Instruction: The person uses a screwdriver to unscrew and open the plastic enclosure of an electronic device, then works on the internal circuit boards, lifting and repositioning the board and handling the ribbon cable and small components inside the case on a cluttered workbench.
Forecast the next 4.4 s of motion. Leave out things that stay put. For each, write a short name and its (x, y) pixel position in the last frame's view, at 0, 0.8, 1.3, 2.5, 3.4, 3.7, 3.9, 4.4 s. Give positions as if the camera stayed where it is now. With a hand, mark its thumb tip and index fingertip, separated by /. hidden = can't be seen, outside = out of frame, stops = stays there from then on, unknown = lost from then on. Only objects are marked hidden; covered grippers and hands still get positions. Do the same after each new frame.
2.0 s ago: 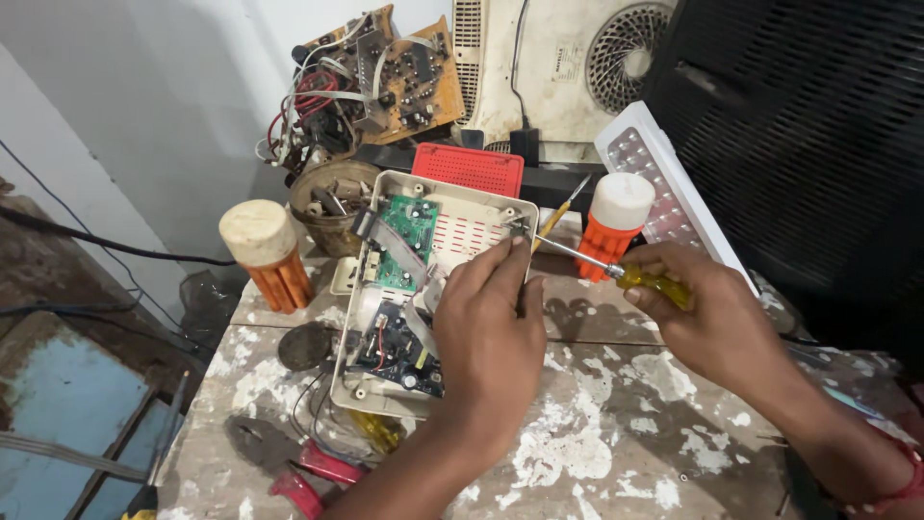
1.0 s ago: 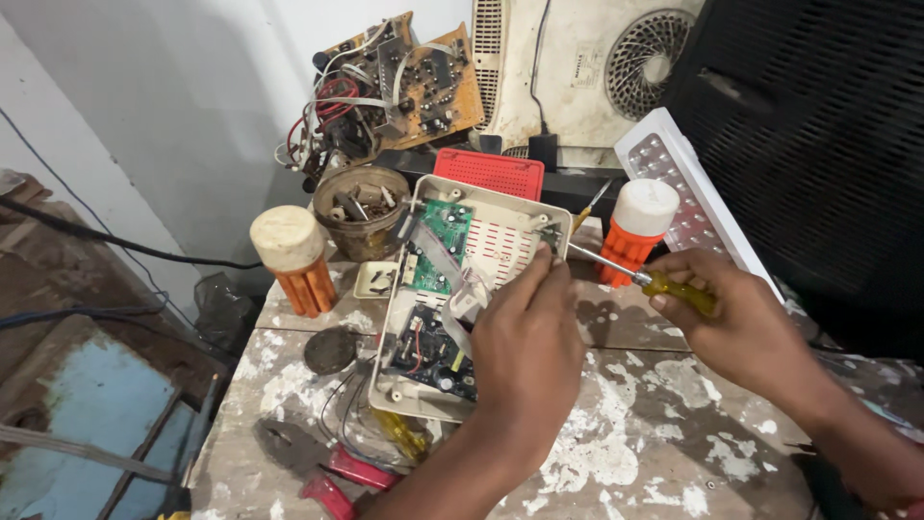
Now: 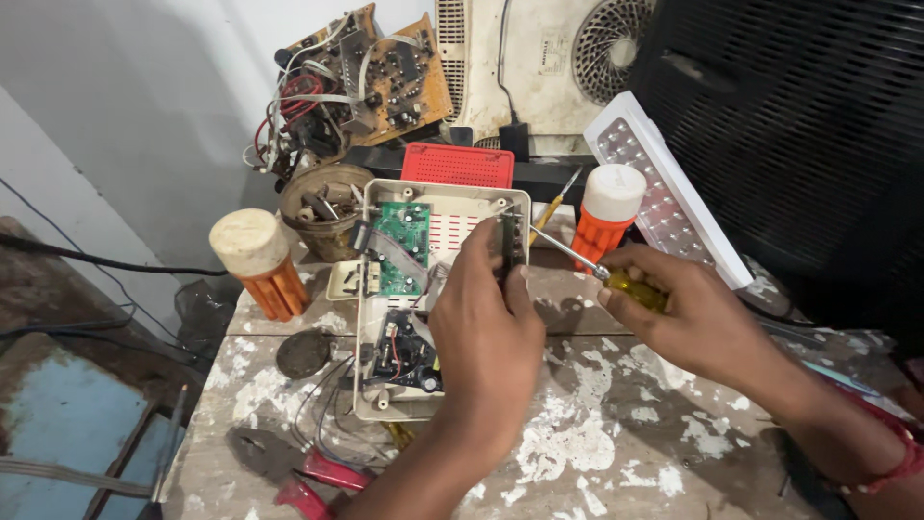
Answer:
beige plastic enclosure with circuit boards: (440, 300) (431, 306) (439, 312) (512, 309) (525, 316) (542, 298) (561, 282) (605, 338)
yellow-handled screwdriver: (606, 276) (608, 282) (638, 284) (649, 274) (665, 268) (684, 252) (708, 244) (749, 291)
left hand: (516, 273)/(489, 224) (526, 284)/(497, 233) (533, 299)/(515, 265) (487, 243)/(458, 203) (497, 254)/(451, 212) (518, 244)/(475, 229) (536, 246)/(492, 218) (542, 369)/(502, 332)
right hand: (599, 297)/(605, 273) (604, 298)/(603, 272) (609, 300)/(611, 292) (603, 277)/(607, 264) (619, 273)/(624, 253) (638, 260)/(640, 239) (657, 255)/(661, 231) (683, 329)/(689, 271)

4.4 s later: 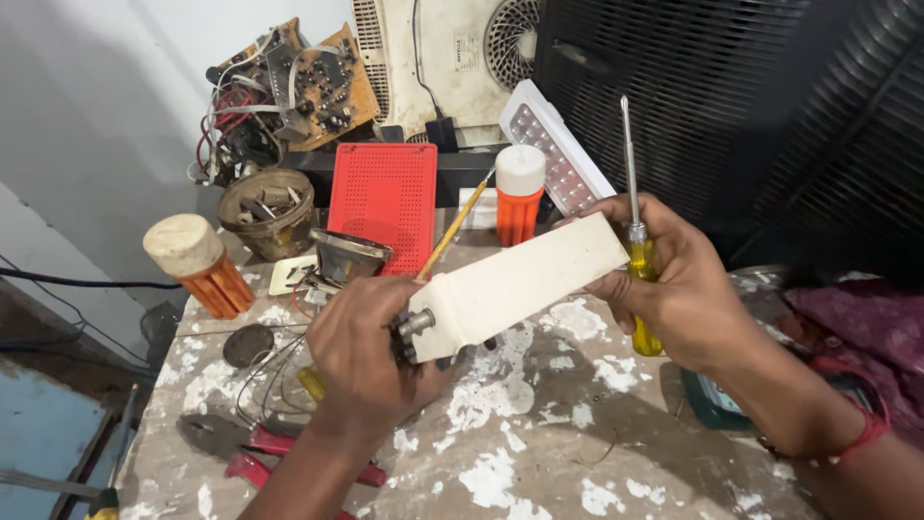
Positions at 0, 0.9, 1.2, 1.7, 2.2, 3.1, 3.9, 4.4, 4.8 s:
beige plastic enclosure with circuit boards: (513, 289) (406, 265) (393, 293) (370, 301) (372, 302) (377, 326) (392, 342) (437, 364) (442, 366)
yellow-handled screwdriver: (637, 234) (539, 226) (520, 248) (538, 251) (511, 310) (572, 250) (517, 270) (567, 261) (544, 266)
left hand: (456, 321)/(408, 287) (385, 210)/(336, 164) (375, 229)/(344, 180) (320, 234)/(307, 192) (319, 234)/(303, 194) (341, 235)/(333, 201) (361, 251)/(354, 218) (414, 282)/(405, 257) (431, 273)/(420, 227)
right hand: (586, 275)/(589, 224) (492, 224)/(497, 226) (474, 252)/(479, 249) (499, 269)/(505, 268) (501, 341)/(505, 332) (531, 267)/(533, 258) (517, 287)/(517, 272) (529, 277)/(535, 281) (501, 263)/(504, 271)

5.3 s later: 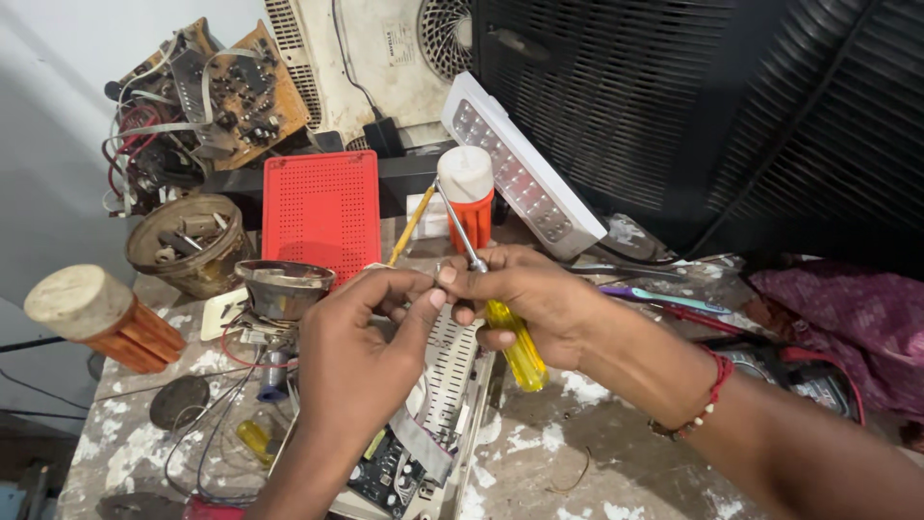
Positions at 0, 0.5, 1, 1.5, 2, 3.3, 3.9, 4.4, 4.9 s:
beige plastic enclosure with circuit boards: (397, 397) (397, 397) (397, 397) (397, 397) (397, 397) (397, 397) (395, 399) (385, 395) (415, 384)
yellow-handled screwdriver: (485, 283) (514, 277) (509, 288) (514, 267) (483, 247) (534, 246) (557, 318) (557, 300) (566, 278)
small metal screw: (437, 274) (444, 284) (450, 294) (454, 272) (423, 240) hidden hidden hidden (505, 269)
left hand: (434, 294)/(427, 290) (436, 314)/(435, 311) (444, 313)/(434, 316) (438, 272)/(437, 274) (417, 266)/(404, 255) (409, 283)/(392, 289) (451, 342)/(464, 319) (453, 324)/(457, 303) (448, 293)/(458, 274)
right hand: (450, 273)/(445, 280) (475, 262)/(468, 268) (462, 283)/(465, 292) (467, 266)/(468, 274) (435, 231)/(429, 234) (496, 235)/(482, 238) (524, 305)/(516, 307) (519, 280)/(511, 290) (524, 266)/(511, 265)

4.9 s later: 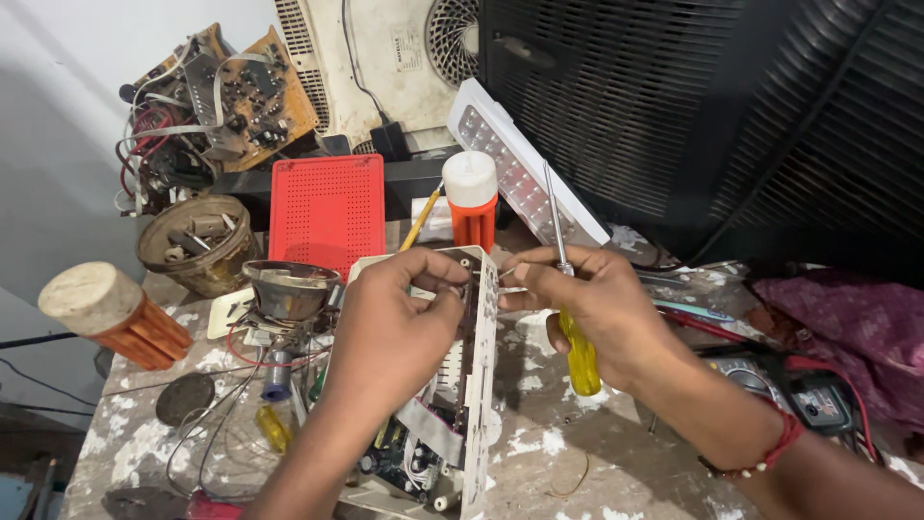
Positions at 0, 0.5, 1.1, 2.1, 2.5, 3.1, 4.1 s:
yellow-handled screwdriver: (567, 283) (556, 288) (563, 287) (557, 297) stops
left hand: (450, 296)/(460, 278) (453, 283)/(451, 262) (456, 278)/(456, 265) (472, 292)/(462, 281) (473, 294)/(465, 281) (470, 294)/(466, 283) (464, 314)/(474, 302)
right hand: (526, 270)/(512, 270) (510, 286)/(500, 277) (509, 290)/(508, 283) (514, 301)/(518, 296) (514, 300)/(514, 293) (514, 293)/(510, 292) (524, 285)/(519, 293)

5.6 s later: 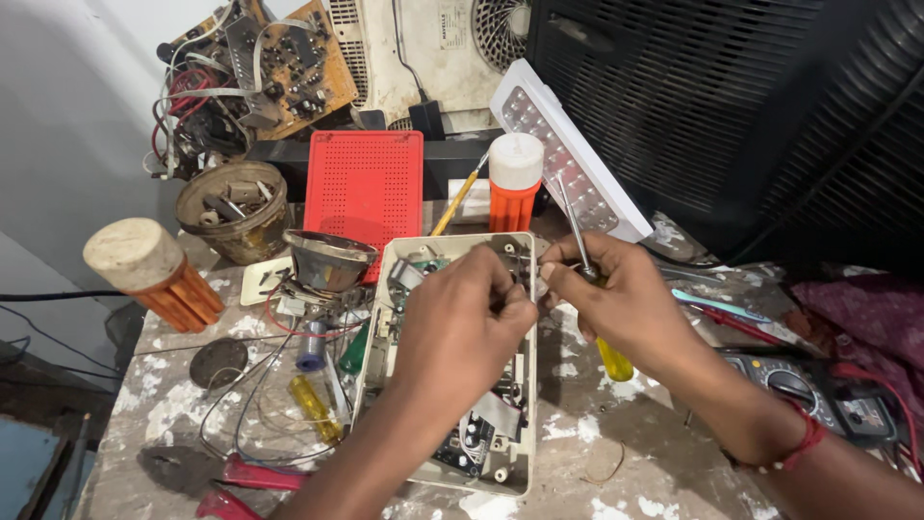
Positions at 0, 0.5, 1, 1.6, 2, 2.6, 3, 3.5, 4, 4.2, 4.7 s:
beige plastic enclosure with circuit boards: (449, 361) (457, 367) (456, 367) (452, 366) (485, 376) (484, 363) (509, 361) (521, 355) (520, 358) (509, 360) (499, 358)
yellow-handled screwdriver: (592, 279) (589, 272) (589, 268) (590, 271) (611, 285) (673, 285) (696, 310) (693, 321) (697, 326) (690, 308) (689, 303)
small metal screw: hidden hidden hidden hidden hidden (591, 268) (610, 283) (603, 295) (595, 287) hidden hidden
left hand: (521, 298)/(496, 297) (501, 300)/(485, 300) (489, 285)/(482, 290) (485, 246)/(469, 268) (513, 278)/(489, 273) (497, 295)/(490, 277) (497, 323)/(508, 306) (522, 330)/(518, 318) (529, 313)/(519, 300) (533, 300)/(522, 283) (552, 278)/(534, 286)
right hand: (545, 273)/(545, 270) (554, 269)/(557, 259) (551, 265)/(551, 252) (541, 259)/(540, 246) (555, 270)/(551, 257) (621, 261)/(605, 257) (639, 289)/(635, 279) (620, 299)/(619, 291) (606, 299)/(604, 281) (607, 292)/(602, 284) (602, 283)/(600, 275)

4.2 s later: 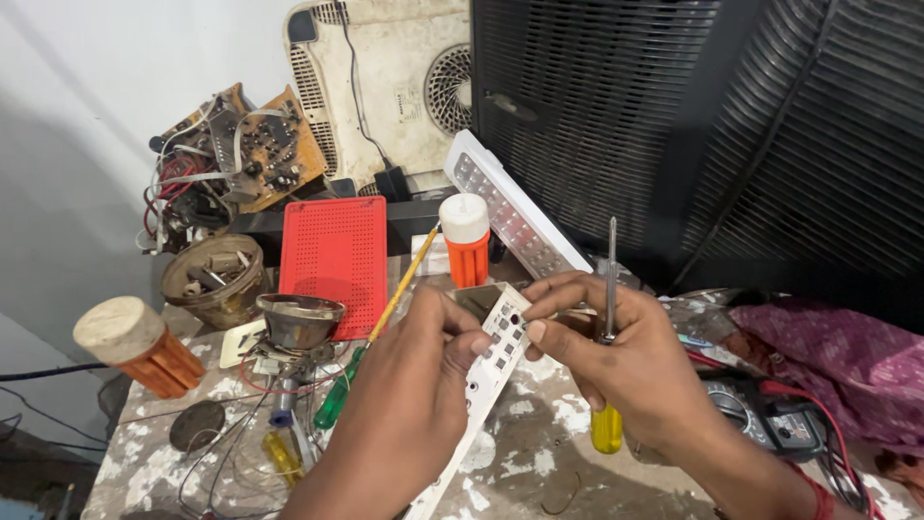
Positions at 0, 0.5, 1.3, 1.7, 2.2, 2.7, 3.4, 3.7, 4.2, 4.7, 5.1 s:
beige plastic enclosure with circuit boards: (450, 402) (442, 400) (429, 402) (431, 403) (433, 401) (434, 402) (459, 386) (484, 393) (478, 398) (495, 401) (463, 429)
yellow-handled screwdriver: (608, 342) (606, 338) (589, 331) (591, 334) (588, 352) (587, 354) (570, 347) (575, 328) (565, 327) (564, 322) (546, 384)
left hand: (467, 345)/(456, 332) (481, 325)/(469, 333) (462, 319)/(453, 326) (468, 317)/(463, 327) (465, 312)/(459, 320) (463, 311)/(459, 319) (484, 302)/(478, 312) (456, 294)/(445, 293) (448, 303)/(434, 308) (438, 320)/(425, 314) (408, 320)/(416, 312)
right hand: (536, 333)/(533, 325) (532, 325)/(530, 317) (521, 318)/(523, 306) (521, 319)/(522, 308) (527, 330)/(522, 309) (529, 333)/(523, 313) (511, 324)/(518, 285) (522, 313)/(516, 287) (512, 317)/(506, 289) (520, 314)/(512, 295) (497, 325)/(488, 352)

